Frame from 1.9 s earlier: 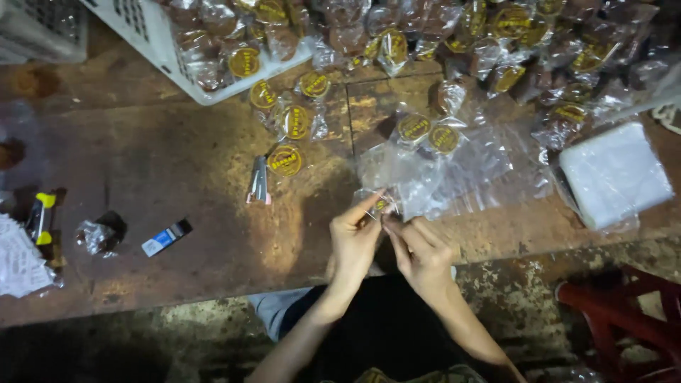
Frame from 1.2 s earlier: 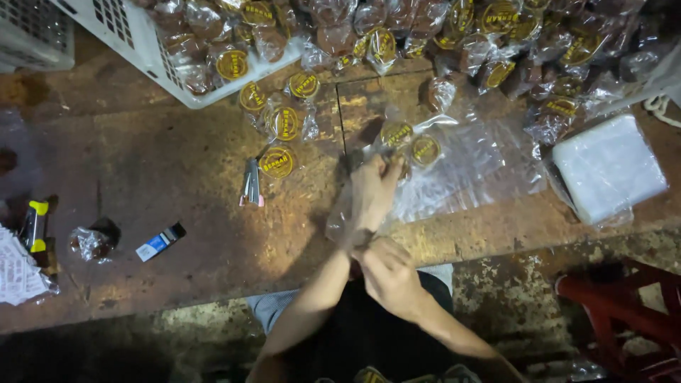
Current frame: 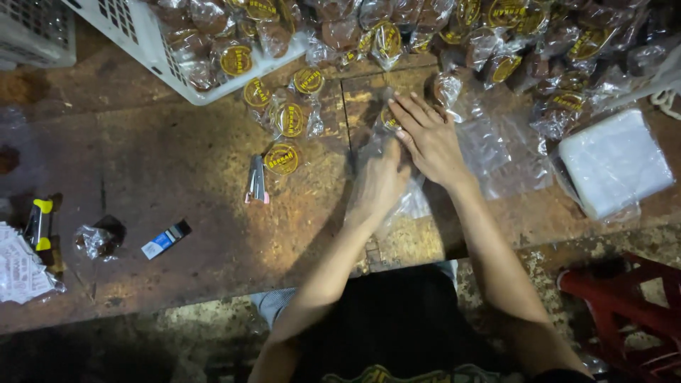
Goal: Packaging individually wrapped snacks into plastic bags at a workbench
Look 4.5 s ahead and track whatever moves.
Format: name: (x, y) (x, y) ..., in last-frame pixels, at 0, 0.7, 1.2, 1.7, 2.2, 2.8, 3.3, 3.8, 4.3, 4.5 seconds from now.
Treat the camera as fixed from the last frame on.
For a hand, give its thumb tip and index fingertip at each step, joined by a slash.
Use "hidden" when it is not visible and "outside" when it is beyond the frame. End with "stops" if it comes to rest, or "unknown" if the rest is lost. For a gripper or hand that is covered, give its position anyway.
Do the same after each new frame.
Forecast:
clear plastic packing bag: (392, 176) (396, 162) (392, 158) (392, 152) (403, 141) (403, 141) (388, 145) (392, 147) (404, 148) (400, 147)
wrapped round snack with yellow label: (309, 81) (309, 81) (309, 81) (309, 81) (310, 81) (371, 153) (303, 190) (395, 181) (405, 156) (410, 148)
brown snack in clear wrapper: (447, 88) (447, 88) (447, 88) (447, 88) (456, 73) (450, 54) stops
left hand: (412, 173)/(403, 162) (412, 165)/(413, 148) (400, 169)/(396, 160) (407, 191)/(408, 162) (314, 83)/(297, 68) (367, 152)/(359, 136) (312, 222)/(315, 197) (391, 193)/(394, 166) (419, 152)/(400, 162) (409, 154)/(398, 161)
right hand: (399, 132)/(390, 103) (410, 120)/(398, 94) (393, 125)/(396, 108) (383, 128)/(382, 94) (435, 88)/(456, 76) (396, 156)/(383, 141) (383, 199)/(389, 190) (382, 206)/(378, 204) (380, 206)/(386, 210) (424, 117)/(423, 110)

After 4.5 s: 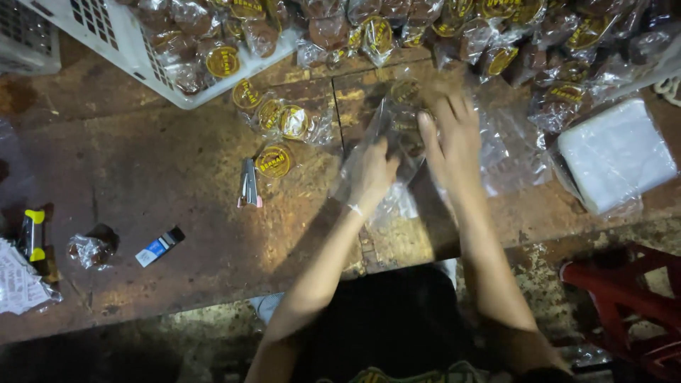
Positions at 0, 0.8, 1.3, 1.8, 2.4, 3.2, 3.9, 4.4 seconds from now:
clear plastic packing bag: (392, 154) (382, 160) (393, 140) stops
wrapped round snack with yellow label: (296, 122) (293, 124) (323, 183) (334, 187) (340, 189) (360, 191) (347, 195) (347, 195)
left hand: (403, 156)/(392, 164) (309, 134)/(286, 109) (348, 166)/(335, 146) (336, 160)/(340, 161) (342, 158)/(345, 165) (378, 176)/(368, 163) (359, 172)/(350, 166) (356, 166)/(350, 161)
right hand: (416, 122)/(416, 113) (382, 122)/(383, 80) (353, 158)/(354, 154) (334, 187)/(347, 171) (348, 185)/(353, 171) (368, 168)/(372, 162) (354, 183)/(360, 176) (365, 171)/(365, 175)

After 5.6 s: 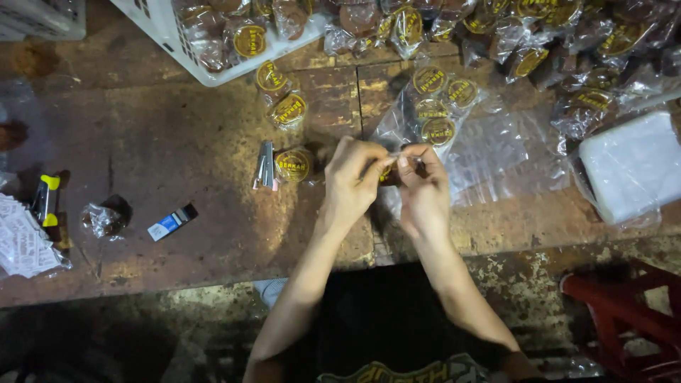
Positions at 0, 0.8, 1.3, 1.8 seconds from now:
wrapped round snack with yellow label: (388, 171) (376, 179) (349, 165) (331, 192)
left hand: (392, 155)/(388, 153) (372, 161)/(369, 167) (283, 152)/(247, 154) (299, 177)/(264, 162)
right hand: (401, 156)/(401, 154) (378, 176)/(382, 168) (360, 164)/(361, 165) (344, 187)/(343, 186)

